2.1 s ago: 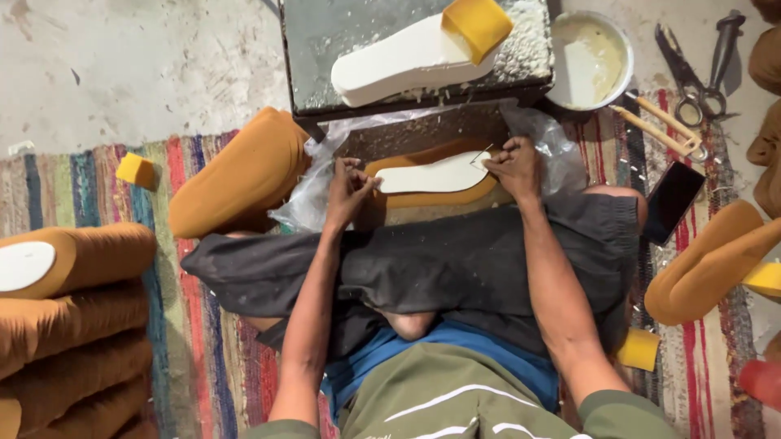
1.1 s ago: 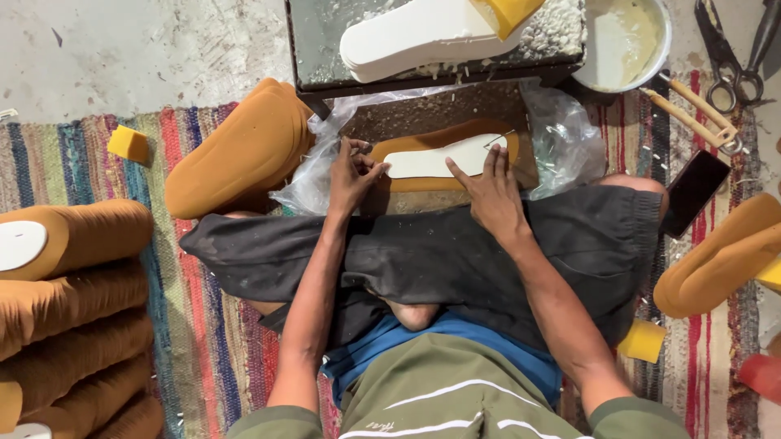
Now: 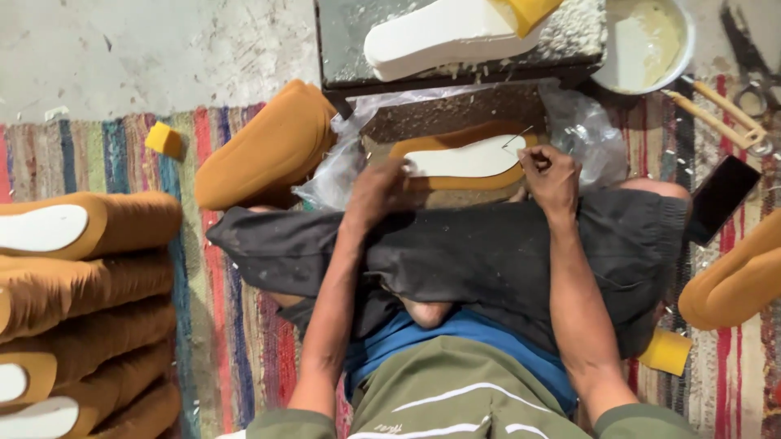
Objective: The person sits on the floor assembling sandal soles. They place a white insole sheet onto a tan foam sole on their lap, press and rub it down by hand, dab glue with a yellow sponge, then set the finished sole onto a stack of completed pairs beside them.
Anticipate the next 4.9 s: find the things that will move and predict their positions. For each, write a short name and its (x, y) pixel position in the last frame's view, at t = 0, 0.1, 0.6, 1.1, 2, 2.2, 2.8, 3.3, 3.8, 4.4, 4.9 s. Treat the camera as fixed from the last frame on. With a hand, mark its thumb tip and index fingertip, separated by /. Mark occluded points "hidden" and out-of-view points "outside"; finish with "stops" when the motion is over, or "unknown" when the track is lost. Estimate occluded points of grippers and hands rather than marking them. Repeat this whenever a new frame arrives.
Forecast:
tan foam sole: hidden hidden hidden hidden (260, 140) (251, 132) (450, 228) (477, 150) (478, 147) (457, 154) (464, 151)
left hand: (401, 181)/(400, 160) (412, 196)/(417, 170) (375, 227)/(363, 206) (397, 305)/(383, 267) (251, 147)/(242, 137) (240, 120)/(239, 113) (403, 256)/(408, 208) (398, 160)/(394, 142) (394, 162)/(386, 137) (374, 159)/(360, 147) (194, 153)/(206, 142)
right hand: (523, 153)/(527, 152) (514, 160)/(519, 153) (489, 167)/(495, 163) (488, 168)/(492, 164) (484, 162)/(491, 166) (539, 141)/(533, 163) (482, 230)/(480, 214) (542, 137)/(549, 122) (537, 131)/(546, 117) (501, 141)/(529, 147) (516, 125)/(536, 133)

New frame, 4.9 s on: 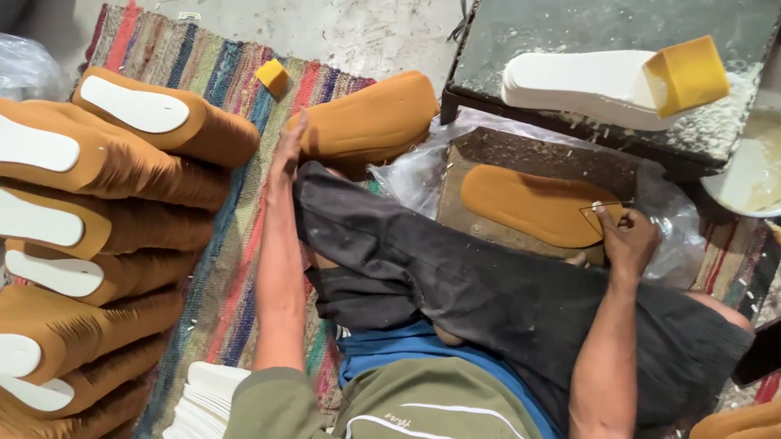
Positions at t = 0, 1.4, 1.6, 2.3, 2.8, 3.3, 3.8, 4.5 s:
yellow glue sponge: (687, 77) (687, 77) (687, 77) outside outside (645, 68) (631, 68) hidden
left hand: (299, 114)/(309, 108) (305, 121)/(286, 134) (338, 104)/(311, 102) (547, 107)/(544, 85) (529, 106)/(543, 90) (516, 91)/(539, 83) (521, 114)/(542, 110) (658, 86)/(737, 52)
right hand: (599, 205)/(614, 220) outside (776, 358)/(769, 368) outside (769, 185)/(779, 174) (650, 95)/(630, 75) (651, 89)/(619, 79) (518, 143)/(523, 115)

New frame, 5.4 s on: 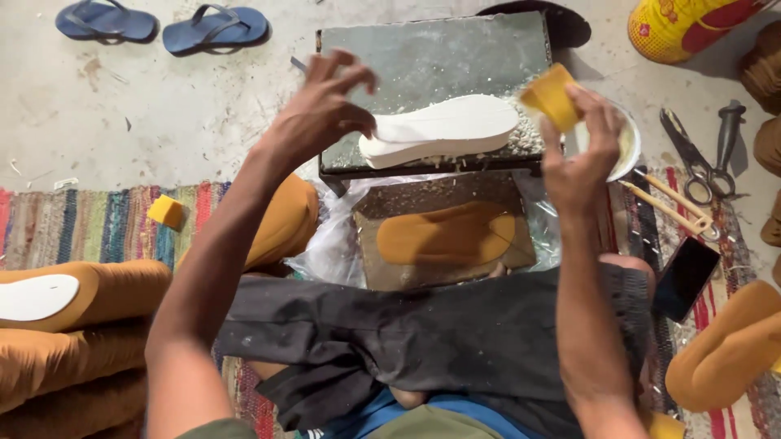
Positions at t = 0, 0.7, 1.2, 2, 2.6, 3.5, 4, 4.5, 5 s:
yellow glue sponge: (550, 98) (481, 107) stops
white insole sheet: (442, 123) (407, 237) (461, 228) (438, 226) (438, 222) (458, 216) stops
tan foam sole: hidden hidden hidden (246, 228) (246, 228) (240, 226) (244, 224) (392, 275) (456, 216)
left hand: (363, 144)/(358, 140) (309, 250)/(304, 236) (379, 235)/(350, 204) (387, 238)/(366, 223) (390, 241)/(378, 223) (239, 218)/(235, 211) (232, 218)/(226, 209) (364, 288)/(381, 278) (379, 231)/(379, 235)
right hand: (542, 120)/(561, 91) (479, 202)/(484, 174) (514, 212)/(526, 195) (488, 235)/(481, 227) (477, 257)/(453, 225) (579, 214)/(582, 211) (574, 192)/(575, 192) (441, 292)/(456, 242) (513, 205)/(510, 194)

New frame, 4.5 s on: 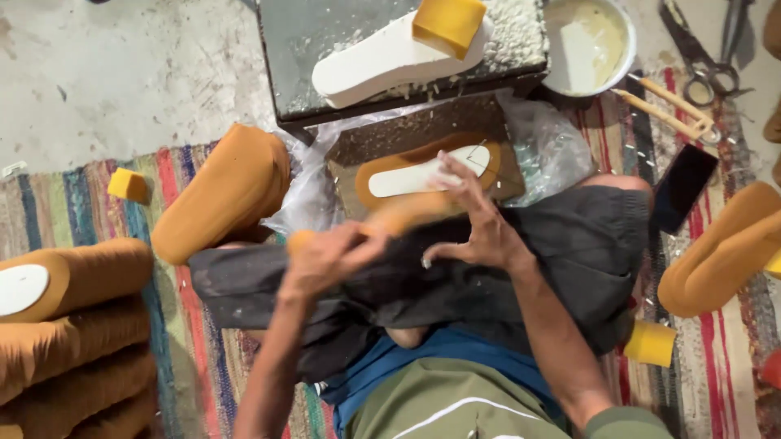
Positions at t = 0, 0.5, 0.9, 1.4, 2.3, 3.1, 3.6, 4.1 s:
yellow glue sponge: (448, 24) (448, 24) (448, 24) (448, 24) (448, 24) (613, 28) (432, 11) (384, 12)
tan foam sole: (378, 226) (443, 156) (442, 157) (428, 166) (445, 161) stops
left hand: (350, 241)/(366, 229) (358, 179)/(360, 184) (357, 197)/(349, 173) (362, 186)/(351, 175) (363, 94)/(355, 60) (346, 86)/(350, 69) (346, 86)/(350, 74) (349, 95)/(349, 87)
right hand: (430, 241)/(444, 186) (509, 137)/(506, 124) (505, 132)/(511, 119) (477, 145)/(494, 142) (555, 61)/(588, 54) (613, 34)/(610, 30) (434, 43)/(421, 18) (412, 20)/(385, 17)

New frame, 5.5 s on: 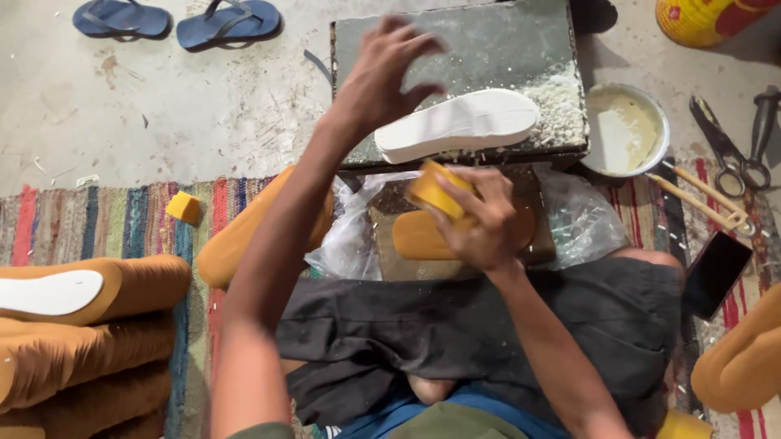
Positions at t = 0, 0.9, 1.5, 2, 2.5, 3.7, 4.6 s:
yellow glue sponge: (439, 191) (524, 114) (542, 83) (518, 108) (509, 104) stops
white insole sheet: (456, 121) (456, 121) (464, 124) (388, 179) (446, 239) (458, 236) (460, 230)
left hand: (440, 101)/(440, 53) (370, 162)/(373, 153) (378, 148)/(370, 151) (293, 203)/(289, 182) (372, 254)/(365, 243) (404, 236)/(385, 226) (342, 208)/(346, 195)
right hand: (435, 203)/(442, 170) (516, 135)/(513, 110) (534, 93)/(537, 71) (493, 152)/(517, 111) (514, 233)/(527, 211) (502, 242)/(487, 227) (550, 235)/(544, 223)

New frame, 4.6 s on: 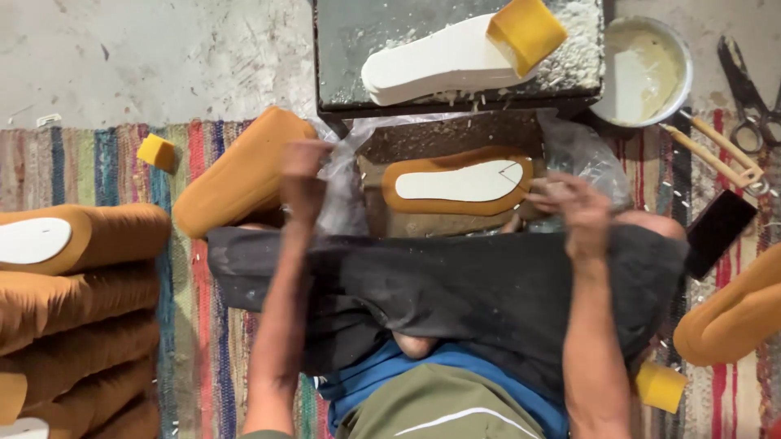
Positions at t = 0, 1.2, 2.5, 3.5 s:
tan foam sole: (242, 168) (478, 173) (452, 184) (455, 190)
left hand: (330, 159)/(333, 144) (408, 181)/(405, 167) (378, 184)/(369, 178) (372, 182)/(365, 174)
right hand: (557, 191)/(551, 176) (550, 156)/(557, 140) (526, 240)/(539, 231) (535, 220)/(547, 205)

